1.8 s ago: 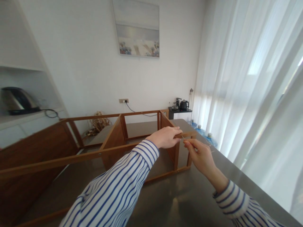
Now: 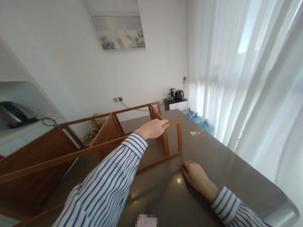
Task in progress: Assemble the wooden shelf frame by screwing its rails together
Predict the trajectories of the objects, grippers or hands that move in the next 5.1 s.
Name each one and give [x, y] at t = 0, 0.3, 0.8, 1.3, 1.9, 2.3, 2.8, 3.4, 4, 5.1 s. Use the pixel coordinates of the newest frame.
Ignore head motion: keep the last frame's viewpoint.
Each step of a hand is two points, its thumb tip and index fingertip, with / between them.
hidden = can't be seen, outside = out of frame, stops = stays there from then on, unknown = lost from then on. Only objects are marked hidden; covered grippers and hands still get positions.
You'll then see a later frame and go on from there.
wooden shelf frame: [108, 139] [107, 139] [107, 140] [99, 146] [99, 149] [99, 149] [98, 150] [96, 150] [97, 148] [112, 147]
small metal hex key: [181, 166] [180, 169] [177, 166] [184, 180] [185, 176] [185, 174] [185, 174] [185, 174] [184, 174] [187, 174]
left hand: [170, 126]/[168, 126] [171, 126]/[169, 128] [172, 126]/[170, 128] [173, 121]/[170, 124] [177, 122]/[171, 127] [178, 122]/[171, 127] [178, 123]/[172, 128] [180, 124]/[173, 130] [179, 125]/[173, 130] [184, 123]/[180, 126]
right hand: [184, 168]/[184, 172] [184, 171]/[184, 174] [180, 167]/[181, 169] [187, 185]/[187, 188] [189, 181]/[188, 185] [189, 180]/[189, 185] [189, 182]/[189, 187] [189, 179]/[189, 184] [189, 178]/[188, 184] [192, 183]/[189, 185]

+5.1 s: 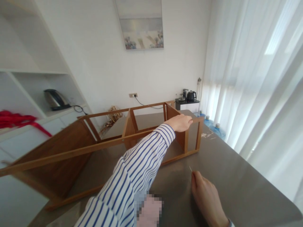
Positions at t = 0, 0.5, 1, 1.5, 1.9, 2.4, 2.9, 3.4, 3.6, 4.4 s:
wooden shelf frame: [131, 134] [132, 132] [126, 142] [121, 144] stops
small metal hex key: [191, 170] [189, 171] [170, 166] [136, 153] [134, 146] stops
left hand: [195, 122]/[190, 125] [195, 127]/[192, 119] [130, 137]/[132, 129] [110, 150]/[110, 149] [119, 148]/[117, 149] [119, 149]/[116, 150] [118, 149]/[116, 149] [118, 148]/[116, 149] [118, 149]/[115, 150] [119, 149]/[118, 147]
right hand: [195, 179]/[192, 180] [193, 177]/[190, 179] [173, 173]/[172, 174] [138, 159]/[140, 159] [136, 151]/[138, 153] [136, 151]/[138, 152] [135, 152]/[138, 154] [137, 149]/[137, 153] stops

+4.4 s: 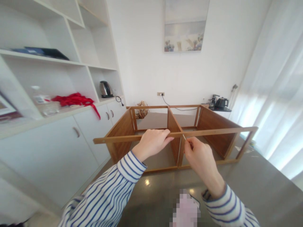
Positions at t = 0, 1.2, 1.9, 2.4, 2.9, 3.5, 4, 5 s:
wooden shelf frame: [174, 135] [174, 133] [175, 133] [178, 131] [178, 130] [179, 132] stops
small metal hex key: [185, 138] [193, 157] [188, 163] [193, 160] [191, 165] [189, 166] stops
left hand: [173, 138]/[168, 137] [173, 172]/[171, 169] [173, 169]/[172, 169] [181, 166]/[176, 164] [180, 164]/[175, 162] [180, 166]/[178, 162] [181, 167]/[179, 164] [181, 168]/[178, 165]
right hand: [188, 143]/[186, 146] [195, 161]/[193, 162] [191, 167]/[188, 167] [197, 165]/[194, 165] [195, 171]/[192, 170] [193, 172]/[191, 172] [193, 172]/[192, 175] [189, 176]/[187, 169]

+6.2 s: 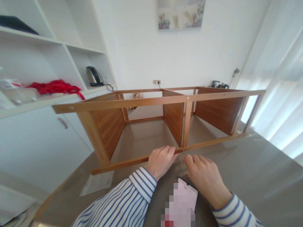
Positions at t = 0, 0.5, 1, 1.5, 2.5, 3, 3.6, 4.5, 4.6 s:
wooden shelf frame: [174, 117] [174, 117] [174, 117] [175, 117] [179, 116] [181, 116] [181, 117] [179, 115] [180, 115]
small metal hex key: [185, 153] [184, 154] [185, 155] [185, 154] [189, 153] [196, 149] [193, 151] [190, 135] [191, 134]
left hand: [176, 155]/[174, 152] [176, 155]/[173, 153] [177, 155]/[174, 152] [177, 155]/[173, 152] [185, 153]/[182, 157] [190, 150]/[186, 154] [144, 171]/[134, 180] [141, 169]/[138, 169] [144, 169]/[140, 169]
right hand: [188, 161]/[190, 166] [187, 160]/[190, 166] [186, 160]/[192, 167] [188, 159]/[192, 167] [190, 158]/[191, 163] [201, 153]/[202, 158] [199, 154]/[198, 157] [195, 132]/[195, 136] [196, 131]/[196, 136]

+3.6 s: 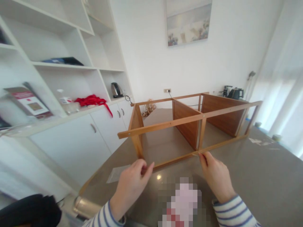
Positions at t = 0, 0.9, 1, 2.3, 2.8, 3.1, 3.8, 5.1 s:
wooden shelf frame: [186, 123] [183, 121] [184, 121] [182, 118] stops
small metal hex key: [196, 154] [195, 140] [196, 139] [154, 137] [150, 140] [147, 143] [152, 142] [150, 140]
left hand: [152, 166]/[145, 173] [151, 165]/[148, 165] [153, 166]/[150, 166] [159, 147]/[150, 133] [158, 150]/[157, 151] [157, 150]/[156, 155] [156, 150]/[157, 153] [158, 150]/[157, 152]
right hand: [201, 157]/[202, 160] [198, 137]/[200, 141] [199, 136]/[201, 140] [160, 148]/[158, 145] [154, 156]/[151, 148] [149, 162]/[150, 155] [158, 159]/[156, 160] [155, 152]/[156, 150]

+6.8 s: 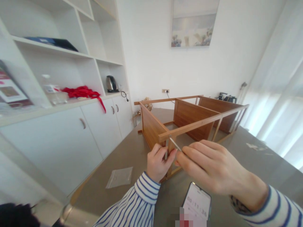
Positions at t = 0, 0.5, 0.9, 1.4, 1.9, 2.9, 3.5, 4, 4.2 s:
wooden shelf frame: [191, 120] [195, 122] [195, 122] [196, 119] [197, 114] [193, 117] stops
small metal hex key: [176, 144] [206, 165] [199, 166] [199, 165] [196, 168] [179, 167] stops
left hand: [172, 151]/[170, 154] [165, 174]/[159, 168] [161, 182]/[160, 184] [162, 178]/[161, 178] [167, 164]/[166, 162] [166, 167]/[166, 164] stops
right hand: [184, 164]/[180, 161] [214, 178]/[211, 175] [205, 173]/[203, 171] [207, 172]/[204, 170] [207, 173]/[202, 168] [187, 177]/[183, 175] [187, 182]/[181, 178] [188, 183]/[181, 178] [186, 184]/[178, 178]

